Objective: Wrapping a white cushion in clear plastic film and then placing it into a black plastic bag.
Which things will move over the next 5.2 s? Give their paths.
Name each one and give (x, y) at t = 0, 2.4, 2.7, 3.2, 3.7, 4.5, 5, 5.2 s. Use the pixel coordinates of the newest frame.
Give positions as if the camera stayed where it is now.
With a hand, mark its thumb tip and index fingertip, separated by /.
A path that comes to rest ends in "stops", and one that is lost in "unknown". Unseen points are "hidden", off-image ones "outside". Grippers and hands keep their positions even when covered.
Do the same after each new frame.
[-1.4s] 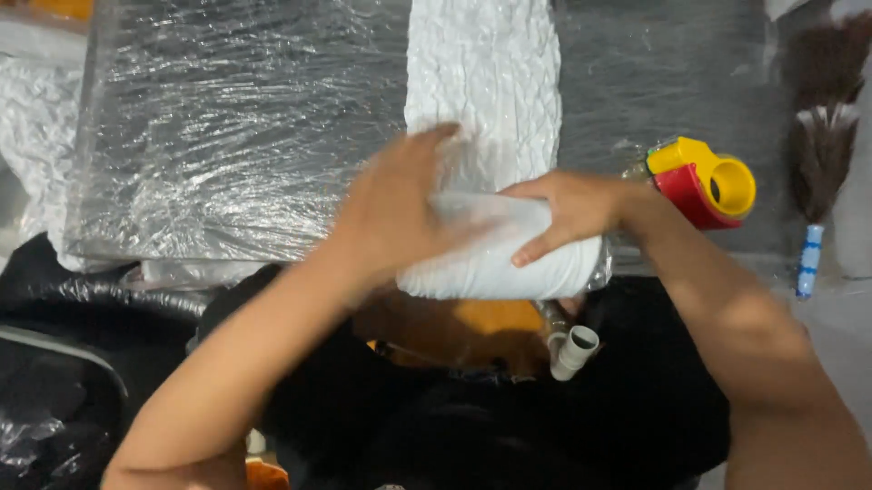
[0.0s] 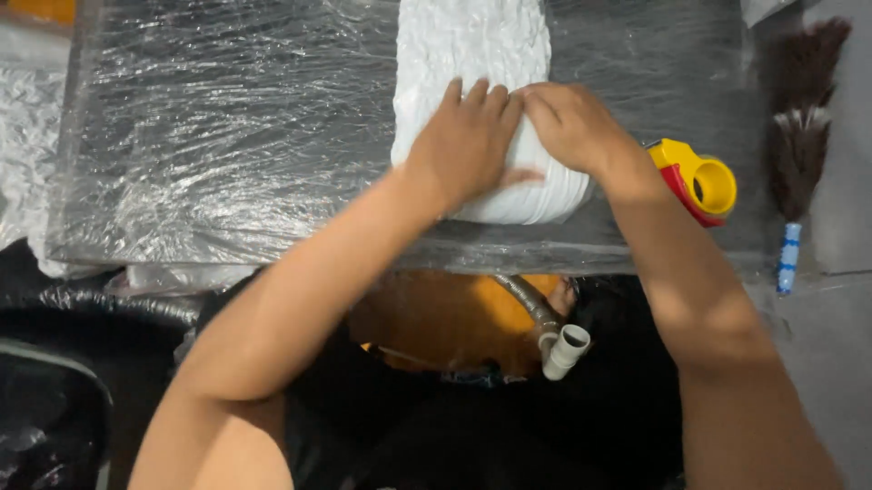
white cushion in clear plastic: (490, 150) (501, 85) (494, 84) (501, 109) (507, 152) (501, 176) (496, 184) (499, 186)
left hand: (540, 175)/(512, 89) outside (550, 87)/outside (530, 182)/(509, 52) (527, 231)/(506, 146) (504, 264)/(519, 125) (485, 267)/(510, 177) (478, 274)/(513, 186)
right hand: (533, 101)/(519, 101) outside (545, 7)/outside outside (506, 224)/(557, 98) (505, 246)/(562, 155) (503, 252)/(549, 189) (506, 252)/(555, 200)

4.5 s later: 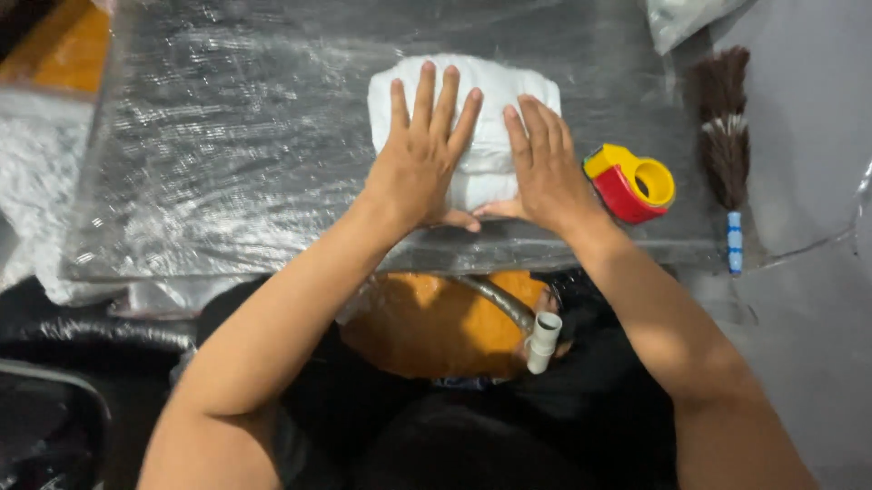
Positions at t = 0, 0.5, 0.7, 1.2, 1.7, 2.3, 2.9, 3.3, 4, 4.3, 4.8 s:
white cushion in clear plastic: (466, 136) (464, 146) (467, 150) (460, 127) (464, 122) (475, 129) (468, 100) (492, 122) (449, 224) (437, 196) (446, 206)
left hand: (475, 215)/(474, 87) (460, 222)/(472, 134) (455, 233)/(477, 146) (457, 203)/(492, 91) (463, 189)/(486, 83) (460, 188)/(481, 68) (363, 56)/(403, 73) (388, 63)/(416, 82) (478, 185)/(435, 91) (475, 126)/(420, 124) (470, 154)/(432, 128)
right hand: (478, 209)/(510, 111) (477, 217)/(504, 141) (480, 218)/(509, 149) (475, 192)/(502, 96) (473, 188)/(512, 76) (464, 206)/(487, 71) (481, 163)/(505, 46) (562, 180)/(569, 76) (482, 178)/(477, 145) (468, 150)/(455, 141) (451, 146)/(464, 158)

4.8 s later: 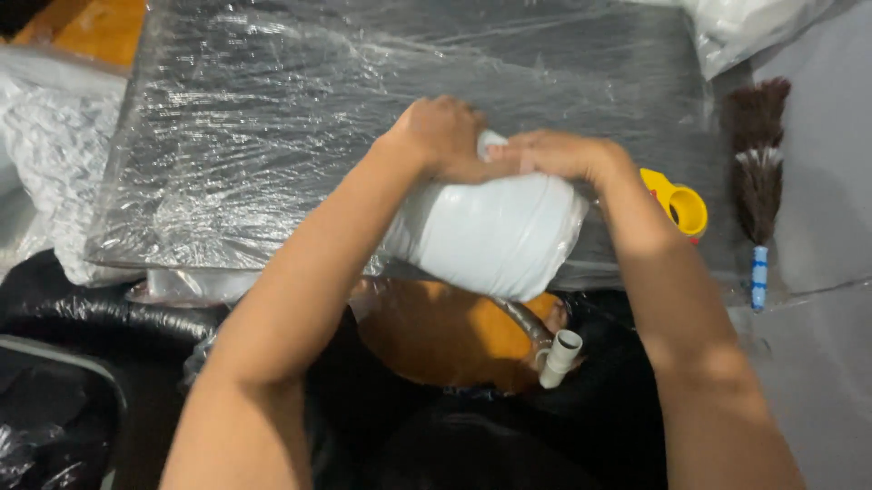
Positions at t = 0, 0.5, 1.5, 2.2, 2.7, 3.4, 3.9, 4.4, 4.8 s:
white cushion in clear plastic: (484, 218) (457, 262) (454, 287) (458, 303) (367, 271) (450, 275) (438, 283) (431, 290) (382, 258)
black plastic bag: hidden hidden hidden outside (674, 437) outside (729, 311) (416, 136) (547, 121)
left hand: (516, 169)/(475, 138) (491, 313)/(496, 163) (436, 360)/(465, 207) (405, 345)/(465, 214) (299, 314)/(337, 265) (420, 340)/(447, 194) (428, 351)/(416, 204) (431, 356)/(406, 215) (386, 322)/(302, 207)
right hand: (496, 159)/(503, 169) (474, 272)/(488, 194) (443, 341)/(477, 225) (639, 350)/(690, 298) (690, 458)/(701, 465) outside unknown

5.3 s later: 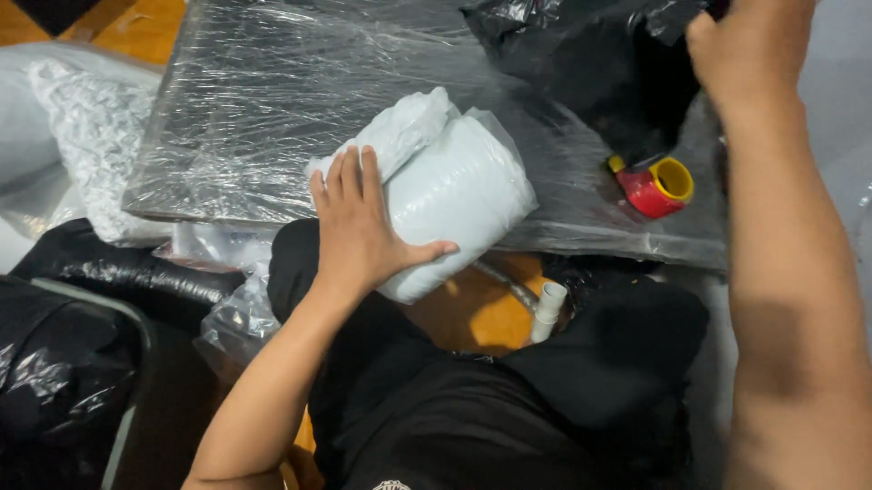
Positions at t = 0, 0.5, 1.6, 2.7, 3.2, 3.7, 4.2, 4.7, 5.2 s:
white cushion in clear plastic: (429, 195) (428, 190) (414, 216) (420, 232) (458, 199) (488, 198) (504, 203) (511, 180) (528, 183)
black plastic bag: (606, 65) (530, 103) (397, 92) (467, 135) (436, 79) (501, 57) (555, 65) (712, 89) (848, 364)
left hand: (455, 250)/(362, 151) (462, 252)/(374, 157) (461, 264)/(407, 157) (448, 264)/(370, 177) (400, 262)/(349, 153) (454, 235)/(404, 125) (471, 248)/(430, 126) (487, 252)/(454, 126) (511, 240)/(495, 112)
right hand: (706, 12)/outside (522, 8)/outside (453, 190)/(455, 152) (551, 171)/(526, 159) (566, 173)/(551, 137) (560, 151)/(611, 65) (636, 49)/(656, 30) (822, 101)/(856, 70) outside

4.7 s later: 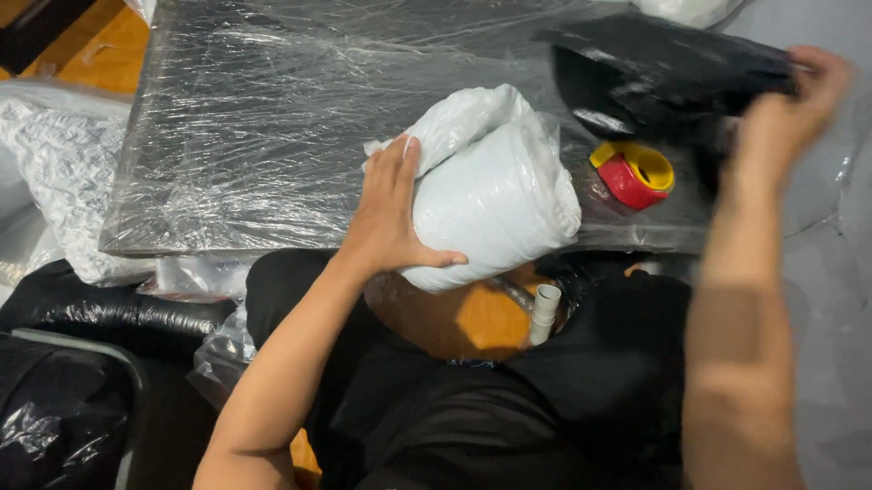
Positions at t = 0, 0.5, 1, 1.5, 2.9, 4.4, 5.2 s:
white cushion in clear plastic: (480, 188) (498, 189) (507, 195) (500, 194) (499, 176) (426, 129) (422, 132)
black plastic bag: (668, 82) (827, 337) hidden hidden hidden hidden hidden
left hand: (464, 262)/(417, 139) (486, 247)/(458, 122) (513, 245)/(510, 120) (509, 250)/(502, 126) (402, 101)/(370, 83) (378, 98)/(344, 54) (362, 89)/(336, 88)
right hand: (775, 84)/(803, 51) outside (629, 484)/(643, 471) (702, 302)/(726, 299) (584, 71)/(604, 84) (392, 137)/(414, 55) (356, 175)/(385, 103)

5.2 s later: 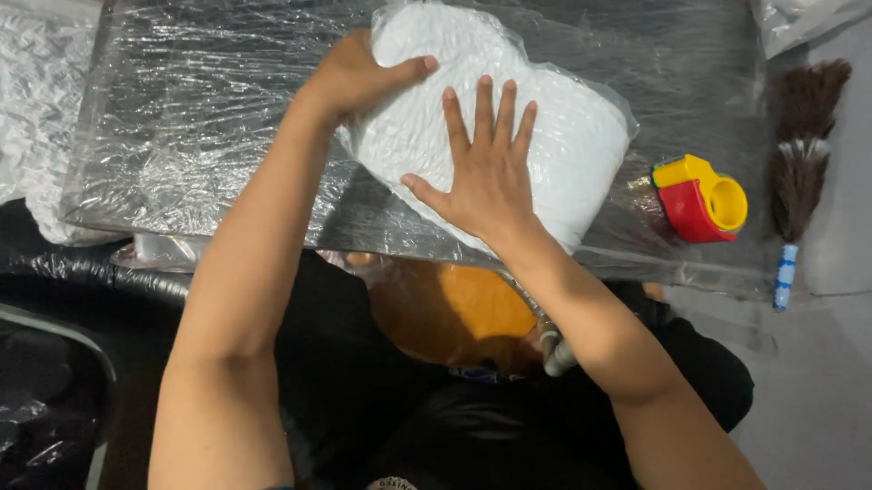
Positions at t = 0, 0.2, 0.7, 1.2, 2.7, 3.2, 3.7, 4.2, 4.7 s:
white cushion in clear plastic: (488, 133) (489, 135) (494, 144) (524, 140) (533, 148) (536, 150) (521, 160) (533, 164) (526, 170)
left hand: (426, 72)/(391, 59) (456, 90)/(389, 41) (436, 103)/(380, 54) (455, 143)/(393, 121) (548, 170)/(531, 102) (507, 124)/(502, 44) (469, 144)/(432, 151) (488, 210)/(431, 217) (634, 117)/(624, 38)
right hand: (406, 176)/(452, 92) (408, 179)/(468, 99) (555, 143)/(659, 96) (611, 140)/(663, 97) (578, 112)/(624, 54) (561, 126)/(593, 82) (564, 132)/(594, 85) (501, 263)/(515, 243) (522, 279)/(509, 250)

